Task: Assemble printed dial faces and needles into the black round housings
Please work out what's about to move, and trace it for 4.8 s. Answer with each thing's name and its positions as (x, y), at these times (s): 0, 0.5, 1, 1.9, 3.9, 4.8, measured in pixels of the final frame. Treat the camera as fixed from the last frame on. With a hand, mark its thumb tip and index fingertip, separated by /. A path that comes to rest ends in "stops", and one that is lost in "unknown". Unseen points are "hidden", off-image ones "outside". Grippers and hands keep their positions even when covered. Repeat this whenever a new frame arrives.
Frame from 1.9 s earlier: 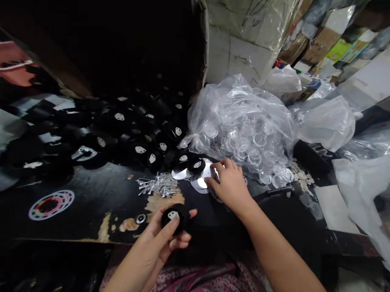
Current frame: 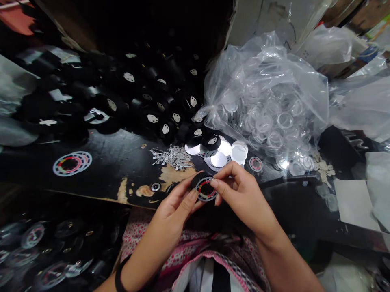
black round housing: (203, 187) (203, 187) (148, 178) (173, 175) (201, 185) (219, 188)
printed dial face: (206, 189) (206, 189) (148, 178) (173, 175) (201, 185) (220, 184)
white gauge needle: hidden hidden hidden (194, 176) (200, 184) hidden
left hand: (197, 188)/(200, 176) (204, 191)/(202, 178) (144, 173)/(139, 163) (173, 174)/(178, 166) (199, 183)/(200, 176) (222, 189)/(224, 188)
right hand: (209, 180)/(217, 182) (209, 181)/(215, 182) (191, 165)/(191, 168) (197, 177)/(199, 180) (312, 168)/(305, 172) (225, 190)/(223, 210)

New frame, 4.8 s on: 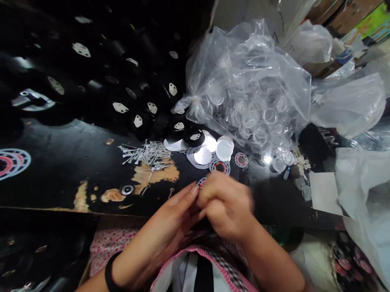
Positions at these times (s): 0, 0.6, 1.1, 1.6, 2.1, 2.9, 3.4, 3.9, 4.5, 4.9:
black round housing: (201, 188) (198, 184) (195, 181) (191, 177) (192, 180) (187, 180) (110, 229) hidden hidden hidden
black round housing: (194, 137) (194, 137) (194, 137) (194, 137) (194, 137) (194, 137) (194, 137) (167, 178) (163, 189) (155, 185)
printed dial face: (202, 183) (198, 183) (197, 179) (191, 176) (192, 179) (188, 180) hidden hidden hidden hidden
white gauge needle: hidden (197, 183) (194, 181) (191, 178) (191, 180) hidden hidden hidden hidden hidden
clear round plastic cover: hidden hidden hidden hidden (256, 136) (188, 180) (110, 224) hidden hidden hidden
left hand: (204, 189)/(206, 188) (190, 178)/(197, 173) (196, 178)/(194, 169) (189, 173)/(188, 166) (195, 174)/(195, 174) (192, 174)/(194, 162) (141, 215)/(138, 196) unknown
right hand: (205, 193)/(204, 213) (288, 168)/(279, 167) (199, 178)/(199, 182) (237, 144)/(239, 137) (249, 137)/(253, 126) (198, 163)/(196, 168) (183, 152)/(189, 152) (167, 186)/(166, 143) (199, 161)/(207, 148) (202, 156)/(206, 144)

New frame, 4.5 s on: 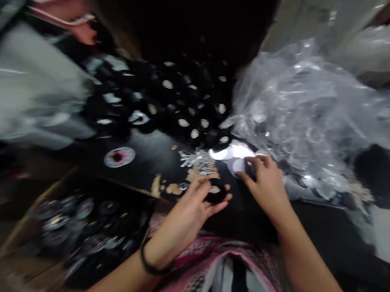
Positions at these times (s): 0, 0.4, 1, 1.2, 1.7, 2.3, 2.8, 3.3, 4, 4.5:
black round housing: (215, 191) (211, 188) (221, 177) (229, 181) (231, 186) (180, 189) (175, 184) (194, 180) (216, 185) (212, 186)
printed dial face: hidden hidden (240, 186) (234, 183) (234, 189) (180, 190) (174, 184) (193, 182) (217, 188) (213, 186)
white gauge needle: hidden hidden hidden hidden hidden hidden hidden (219, 178) (217, 190) (212, 187)
small dark screwdriver: (320, 203) (320, 203) (320, 203) (320, 203) (320, 203) (320, 203) (320, 203) (320, 203) (320, 203) (262, 204)
left hand: (213, 179)/(219, 178) (203, 178)/(215, 177) (215, 173)/(222, 168) (228, 181)/(228, 171) (228, 192)/(228, 177) (185, 189)/(183, 181) (178, 181)/(178, 173) (192, 180)/(190, 163) (220, 188)/(218, 179) (220, 188)/(216, 176)
right hand: (239, 171)/(246, 159) (246, 168)/(247, 157) (242, 181)/(241, 184) (238, 178)/(242, 181) (234, 183)/(244, 187) (210, 178)/(209, 178) (198, 173)/(202, 173) (219, 178)/(223, 185) (224, 189)/(227, 198) (293, 197)/(294, 210)

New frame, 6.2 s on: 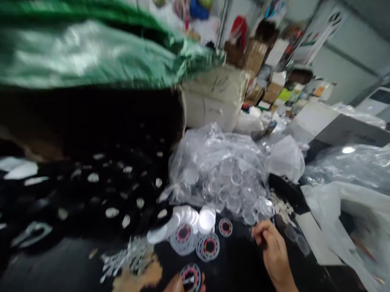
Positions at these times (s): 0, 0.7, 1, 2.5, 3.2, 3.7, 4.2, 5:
black round housing: (191, 278) hidden hidden (180, 270) (174, 289) outside outside hidden
printed dial face: (191, 278) hidden hidden (181, 272) hidden hidden hidden hidden
clear round plastic cover: hidden hidden hidden (181, 270) (174, 290) (155, 289) outside hidden
right hand: (266, 226)/(261, 235) (187, 263)/(186, 272) (185, 269)/(182, 276) (181, 245)/(181, 254) (182, 245)/(181, 269) (161, 255)/(165, 279) outside outside

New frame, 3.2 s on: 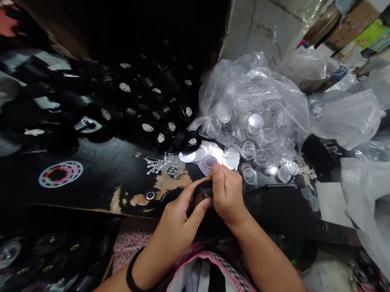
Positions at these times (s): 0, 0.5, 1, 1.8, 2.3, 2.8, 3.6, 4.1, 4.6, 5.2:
black round housing: (203, 195) (191, 192) (159, 218) hidden hidden hidden hidden hidden hidden hidden
black round housing: (87, 126) (87, 126) (87, 126) (87, 126) (115, 164) (178, 194) (189, 187) (181, 193) (174, 187) (189, 182)
printed dial face: hidden hidden hidden hidden hidden hidden hidden hidden (210, 173) (206, 186)
clear round plastic cover: (204, 195) (191, 189) (155, 217) hidden hidden hidden hidden hidden hidden hidden
left hand: (206, 199)/(208, 179) (196, 204)/(201, 177) (132, 197)/(159, 195) (57, 168)/(63, 155) (107, 164)/(107, 157) (167, 192)/(177, 181) (167, 196)/(174, 181) (169, 187)/(180, 177) (162, 175)/(181, 172) (182, 179)/(189, 172)
right hand: (215, 166)/(210, 184) (199, 165)/(198, 186) (149, 228)/(173, 216) (146, 224)/(151, 228) (152, 208)/(157, 183) (177, 210)/(177, 177) (189, 199)/(183, 183) (209, 166)/(214, 154) (211, 169)/(203, 162) (209, 179)/(201, 173)

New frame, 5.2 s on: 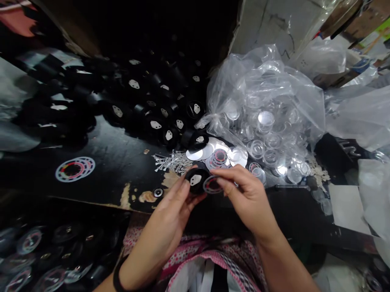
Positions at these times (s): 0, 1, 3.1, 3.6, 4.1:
black round housing: (196, 181) (162, 199) (201, 188) (223, 195) (219, 192)
printed dial face: (213, 185) (163, 200) (199, 188) (222, 195) (218, 188)
white gauge needle: hidden hidden (198, 188) (221, 195) hidden
small dark screwdriver: hidden hidden (294, 185) (233, 194) hidden
left hand: (189, 178)/(195, 171) (164, 201)/(165, 187) (198, 186)/(198, 178) (219, 189)/(224, 188) (219, 190)/(222, 188)
right hand: (217, 178)/(208, 172) (189, 181)/(187, 181) (310, 179)/(298, 178) (251, 192)/(241, 202) (224, 198)/(216, 210)

